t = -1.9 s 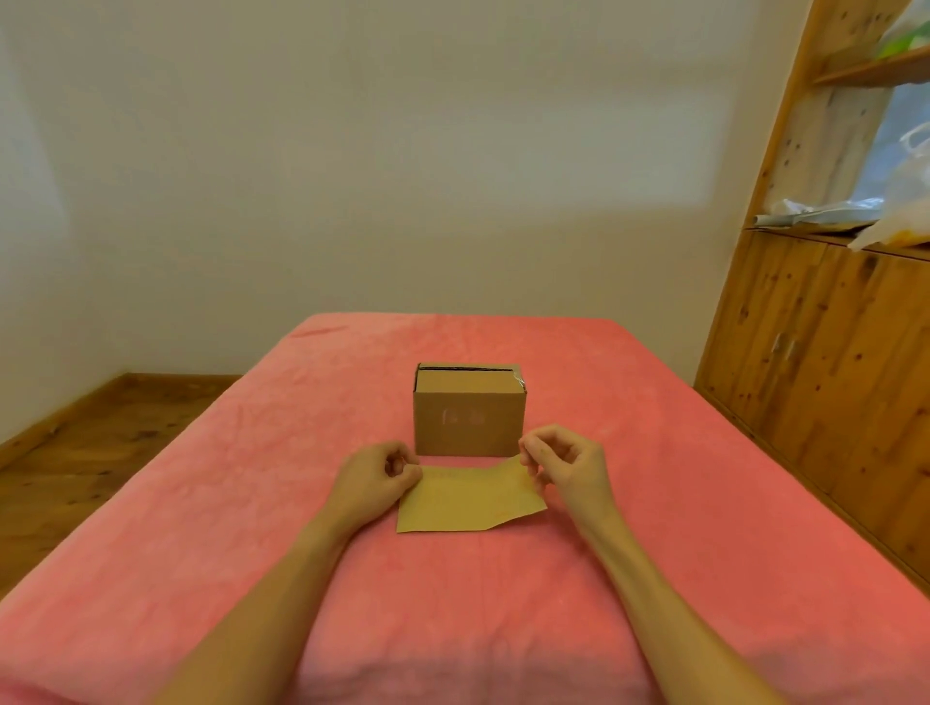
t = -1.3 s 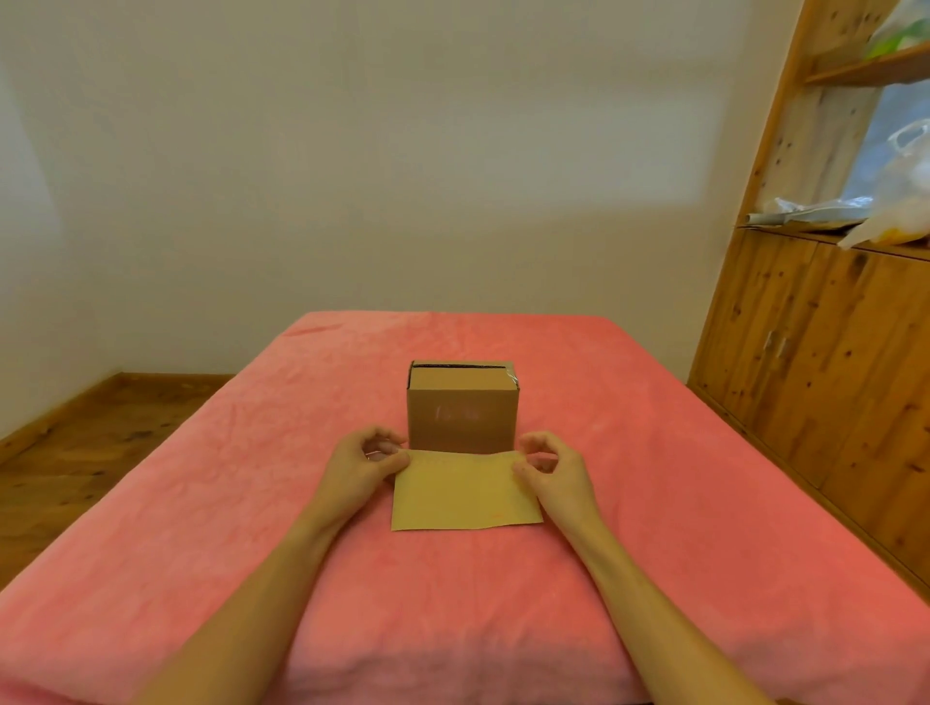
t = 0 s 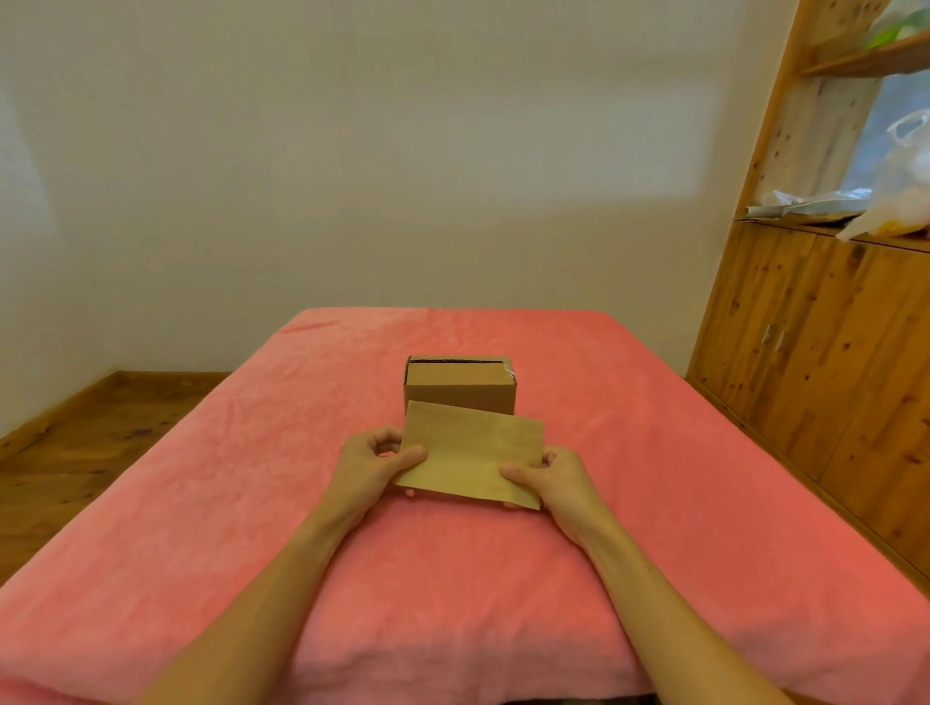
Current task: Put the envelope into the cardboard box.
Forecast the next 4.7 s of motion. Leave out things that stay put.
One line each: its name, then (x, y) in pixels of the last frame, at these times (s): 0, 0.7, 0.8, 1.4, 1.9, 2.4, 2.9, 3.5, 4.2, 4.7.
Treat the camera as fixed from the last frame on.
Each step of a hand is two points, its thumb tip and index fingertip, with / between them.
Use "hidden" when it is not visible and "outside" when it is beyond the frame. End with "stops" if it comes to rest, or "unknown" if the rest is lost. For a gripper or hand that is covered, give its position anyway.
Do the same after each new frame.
brown paper envelope: (471, 455) (477, 455) (480, 455) (492, 443) (495, 440) (494, 440) (499, 351) (459, 305) (461, 336) (455, 341)
small cardboard box with lid: (461, 392) (461, 392) (461, 392) (461, 392) (470, 377) (467, 373) (464, 409) (457, 402) stops
left hand: (424, 452)/(422, 453) (419, 443)/(413, 464) (421, 441)/(418, 464) (401, 378)/(411, 381) (434, 416)/(432, 381) (433, 418)/(432, 384) stops
right hand: (499, 469)/(498, 461) (502, 464)/(495, 455) (503, 464)/(498, 452) (513, 455)/(511, 446) (517, 452)/(513, 444) (518, 448)/(515, 441) (537, 360)/(527, 350) (508, 272)/(501, 286) (496, 295)/(488, 310) (481, 307)/(481, 315)

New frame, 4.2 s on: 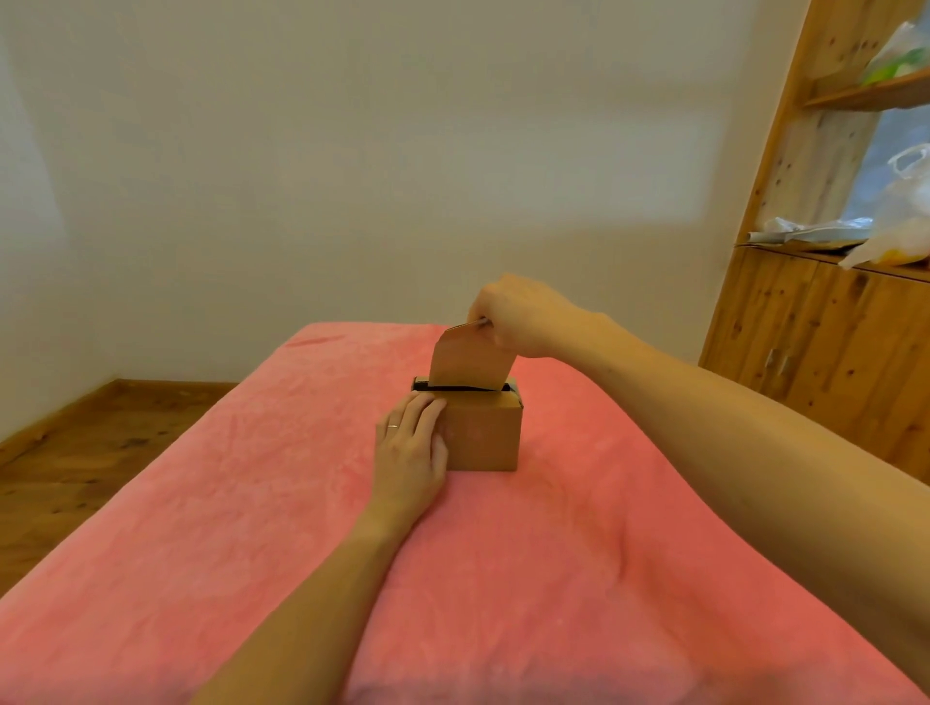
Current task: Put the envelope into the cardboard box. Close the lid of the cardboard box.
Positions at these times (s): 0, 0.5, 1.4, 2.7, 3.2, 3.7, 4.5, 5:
brown paper envelope: (471, 358) (464, 362) (461, 369) (448, 380) (446, 390) stops
right hand: (507, 318)/(500, 332) (492, 329)/(493, 338) (487, 342)/(484, 355) (482, 369)/(473, 372) (468, 388)/(470, 387) (472, 379)/(465, 381) (466, 380)/(464, 383) (480, 387)/(473, 389)

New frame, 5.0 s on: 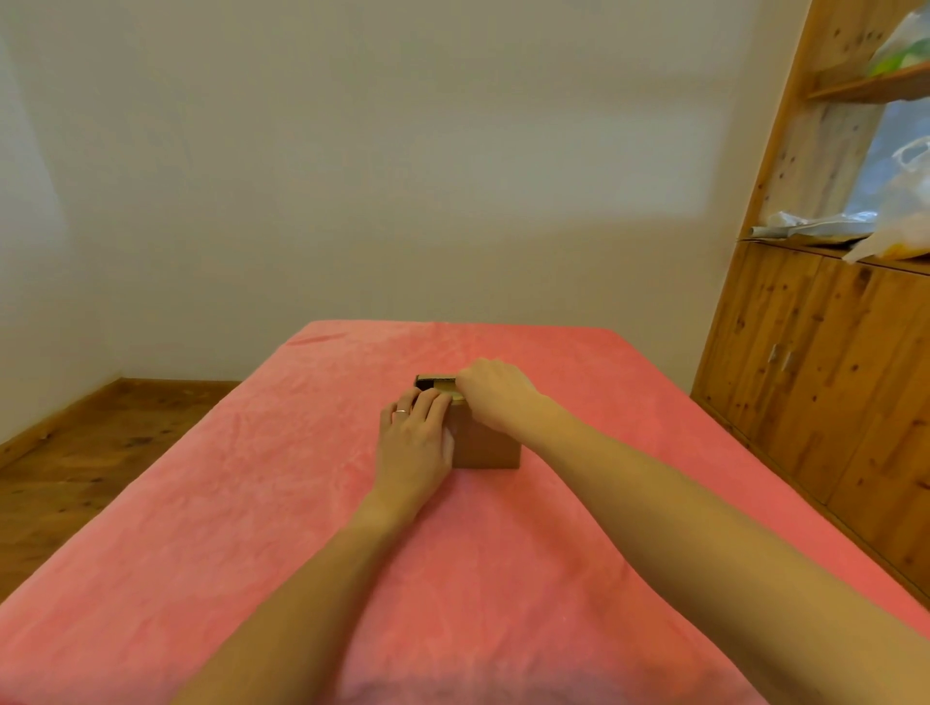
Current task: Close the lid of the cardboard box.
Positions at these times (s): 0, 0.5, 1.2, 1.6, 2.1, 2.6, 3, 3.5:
left hand: (440, 430)/(444, 407) (452, 417)/(445, 411) (455, 408)/(446, 413) (452, 402)/(450, 399) (439, 404)/(439, 398) (440, 407)/(442, 384) (437, 412)/(438, 388) (430, 426)/(424, 387)
right hand: (483, 385)/(475, 386) (486, 391)/(477, 395) (480, 396)/(475, 398) (483, 398)/(477, 397) (500, 401)/(490, 399) (472, 399)/(472, 385) (471, 405)/(472, 392) (477, 392)/(470, 382)

